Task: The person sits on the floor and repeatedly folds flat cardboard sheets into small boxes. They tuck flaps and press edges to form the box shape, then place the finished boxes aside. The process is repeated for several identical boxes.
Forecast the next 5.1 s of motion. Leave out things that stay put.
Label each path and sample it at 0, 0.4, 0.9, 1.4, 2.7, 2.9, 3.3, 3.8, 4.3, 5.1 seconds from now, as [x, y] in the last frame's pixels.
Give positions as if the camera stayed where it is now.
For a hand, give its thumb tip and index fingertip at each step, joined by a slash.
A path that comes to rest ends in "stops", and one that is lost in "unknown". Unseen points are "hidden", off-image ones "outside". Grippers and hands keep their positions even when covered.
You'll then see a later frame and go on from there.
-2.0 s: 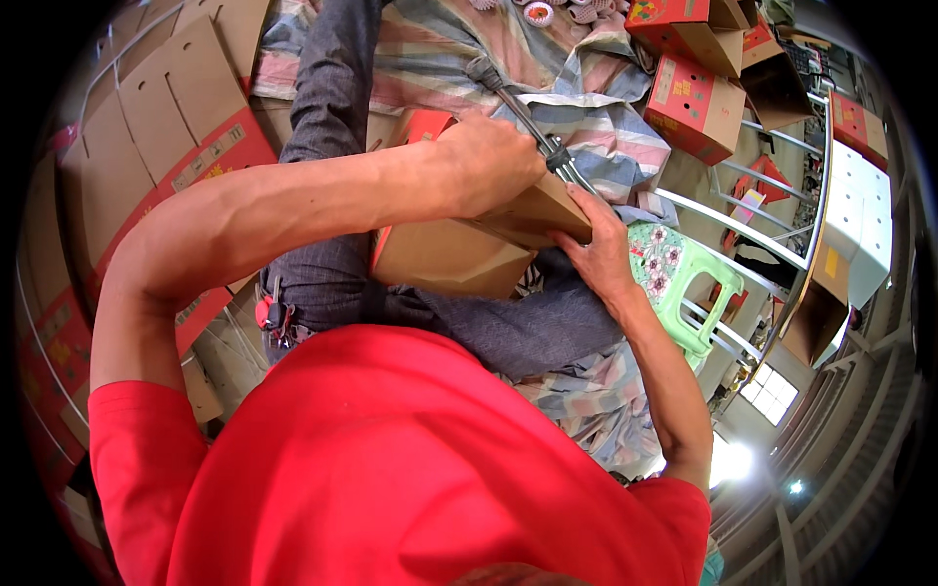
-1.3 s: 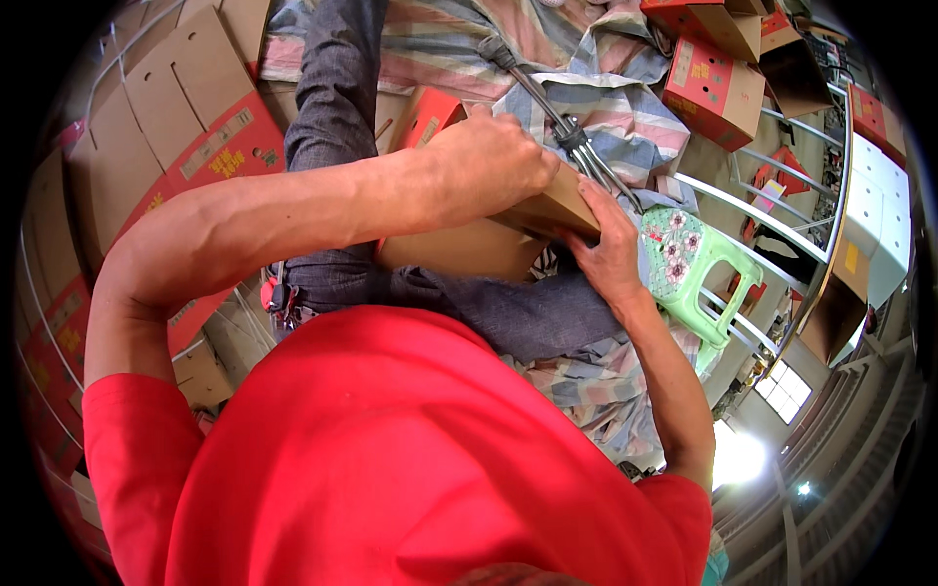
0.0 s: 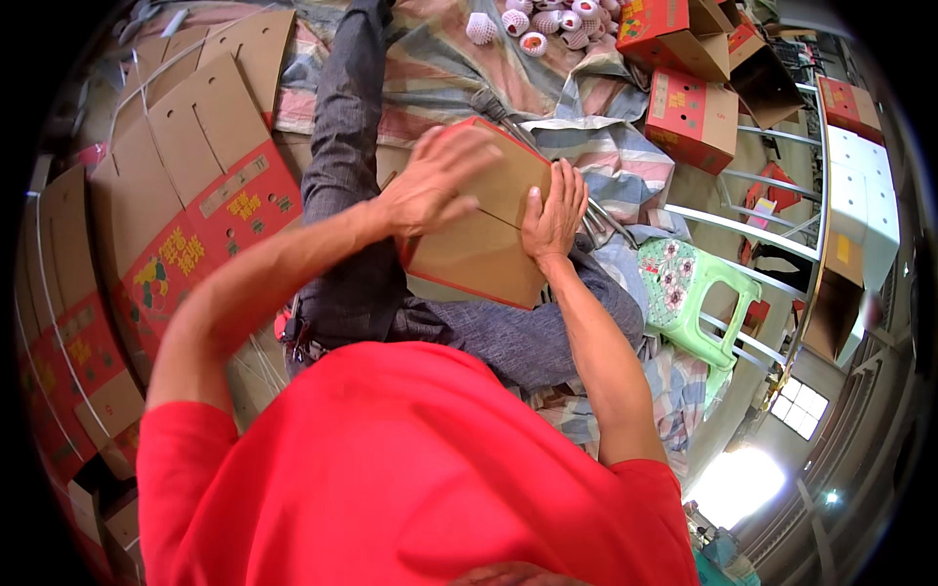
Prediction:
red and brown cardboard box: [476, 217] [513, 221] [497, 158] [486, 164] [527, 147] [536, 131] [533, 132] [533, 142] [471, 148] hidden
left hand: [474, 201]/[488, 145] [456, 167]/[440, 178] [484, 180]/[488, 149] [466, 213]/[474, 191] [446, 212]/[436, 161] [438, 208]/[426, 154] [445, 207]/[425, 155] [439, 214]/[435, 161] [414, 246]/[416, 226] [676, 128]/[696, 81]
right hand: [533, 191]/[557, 164] [590, 217]/[606, 195] [579, 232]/[564, 225] [543, 195]/[541, 191] [612, 160]/[605, 163] [616, 164]/[611, 158] [618, 167]/[613, 159] [611, 166]/[610, 160] [698, 186]/[688, 163] [633, 158]/[641, 147]

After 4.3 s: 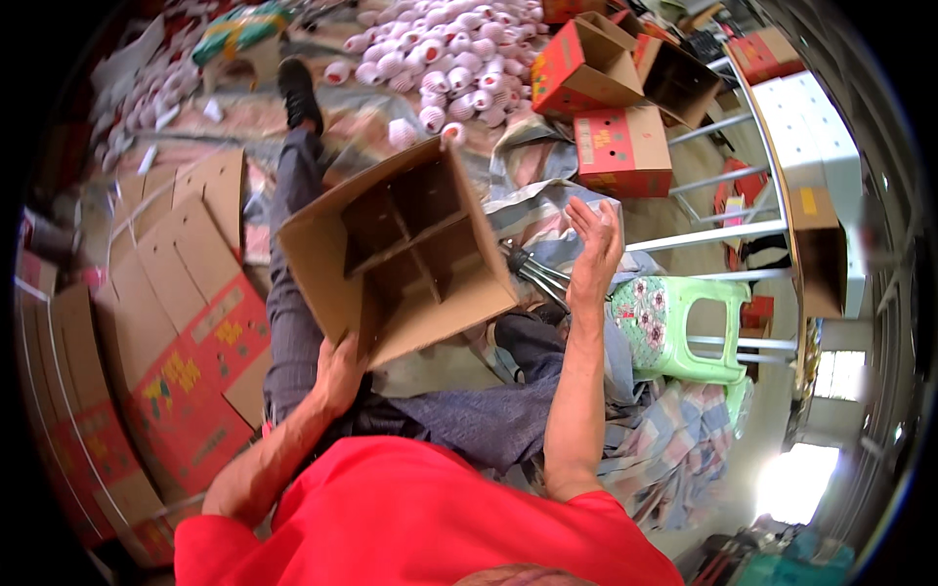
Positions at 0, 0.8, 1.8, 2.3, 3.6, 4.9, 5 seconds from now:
red and brown cardboard box: [191, 337] [191, 337] [182, 356] [194, 346] [214, 294] [516, 267] [531, 322]
folded metal tripod: [520, 264] [520, 264] [474, 265] [473, 249] [487, 251] stops
left hand: [367, 350]/[366, 331] [555, 170]/[564, 114] [195, 440]/[177, 458] [220, 426]/[201, 442] [164, 336]/[177, 335] [405, 364]/[420, 321] [405, 379]/[430, 337]
right hand: [608, 216]/[599, 198] [539, 215]/[549, 201] [473, 261]/[473, 249] [458, 258]/[459, 241] [455, 289]/[454, 270] [686, 221]/[678, 207] [689, 229]/[665, 204]

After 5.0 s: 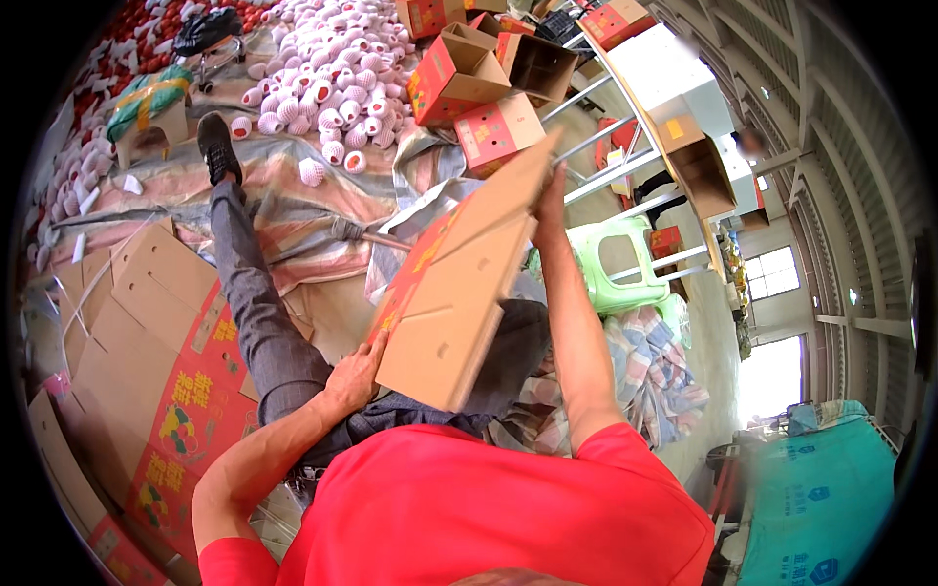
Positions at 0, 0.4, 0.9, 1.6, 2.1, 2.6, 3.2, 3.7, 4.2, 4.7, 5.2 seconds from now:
red and brown cardboard box: [462, 278] [461, 292] [433, 283] [461, 257] [464, 250] [462, 247] [444, 268] [475, 260] [397, 253] [406, 262] [384, 270]
left hand: [374, 374]/[382, 328] [375, 386]/[380, 334] [461, 332]/[448, 272] [456, 341]/[479, 281] [480, 351]/[522, 305] [454, 341]/[501, 293] [465, 337]/[498, 306] [435, 367]/[430, 306] [420, 287]/[382, 230] [423, 303]/[388, 255] [402, 310]/[358, 267]
right hand: [559, 168]/[535, 157] [575, 160]/[542, 153] [541, 130]/[508, 122] [506, 142]/[499, 129] [491, 131]/[488, 115] [491, 133]/[483, 123] [492, 135]/[490, 108] [493, 180]/[481, 151] [432, 234]/[402, 179] [397, 274]/[375, 182] [347, 201]/[332, 185]

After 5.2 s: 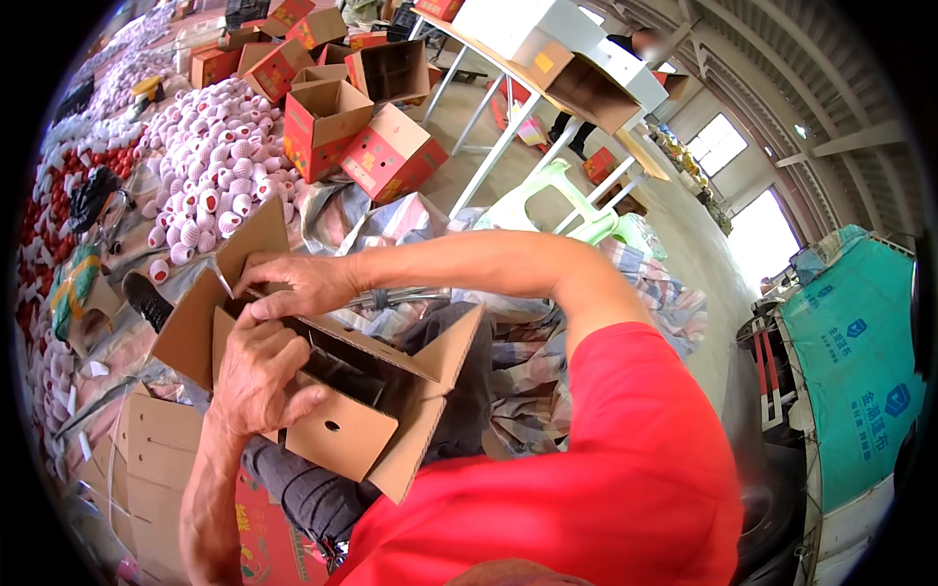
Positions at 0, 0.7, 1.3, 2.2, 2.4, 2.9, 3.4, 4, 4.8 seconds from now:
red and brown cardboard box: [315, 359] [348, 361] [362, 363] [348, 363] [342, 365] [344, 360] [338, 371] [322, 347] [339, 370]
left hand: [336, 395]/[288, 370] [375, 362]/[352, 346] [345, 371]/[342, 368] [321, 388]/[264, 360] [321, 380]/[270, 348] [354, 376]/[323, 331] [296, 415]/[271, 383] [319, 402]/[352, 378] [337, 433]/[319, 381]
right hand: [258, 312]/[246, 298] [329, 353]/[311, 338] [348, 356]/[330, 347] [360, 302]/[365, 268] [354, 320]/[356, 287] [342, 332]/[332, 320] [328, 355]/[314, 348] [328, 350]/[315, 344] [344, 348]/[337, 317]

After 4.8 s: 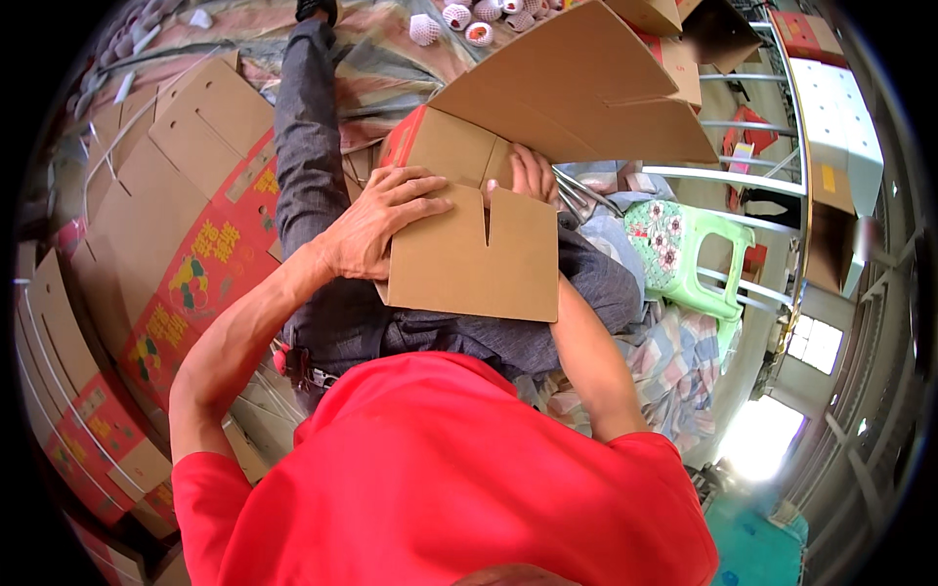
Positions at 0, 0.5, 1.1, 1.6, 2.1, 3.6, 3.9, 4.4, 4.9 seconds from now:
red and brown cardboard box: [472, 205] [478, 207] [483, 223] [495, 231] [489, 235] [494, 225] [493, 228] [477, 214] [460, 199]
left hand: [413, 262]/[448, 201] [416, 261]/[442, 215] [426, 250]/[439, 213] [447, 246]/[456, 217] [422, 248]/[431, 211] [489, 229]/[472, 212] [484, 213]/[478, 181] [461, 200]/[437, 135] [437, 188]/[399, 136]
right hand: [490, 187]/[513, 156] [535, 253]/[537, 245] [526, 279]/[527, 267] [534, 293]/[531, 280] [530, 295]/[528, 283] [540, 277]/[539, 258] [566, 259]/[571, 247] [537, 228]/[529, 224] [515, 208]/[513, 198]

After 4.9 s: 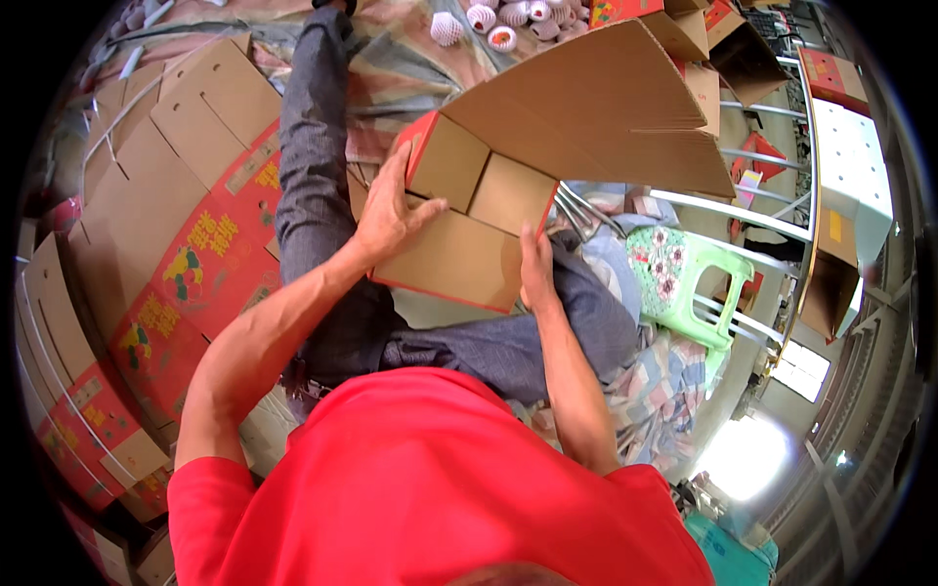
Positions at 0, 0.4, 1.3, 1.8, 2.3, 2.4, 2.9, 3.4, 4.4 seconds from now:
red and brown cardboard box: [463, 214] [470, 204] [497, 214] [479, 199] [478, 201] [477, 199] [473, 203] [470, 201] [461, 234]
left hand: [441, 203]/[406, 144] [511, 79]/[493, 67] [514, 226]/[534, 198] [499, 141]/[512, 101] [487, 133]/[497, 93] [484, 134]/[494, 94] [470, 145]/[478, 108] [468, 156]/[482, 118] [488, 172]/[492, 156]
right hand: [519, 227]/[517, 215] [510, 224]/[515, 212] [512, 236]/[523, 218] [510, 224]/[516, 211] [508, 224]/[517, 207] [509, 224]/[518, 207] [512, 223]/[525, 208] [562, 196]/[592, 145] [545, 224]/[563, 187]

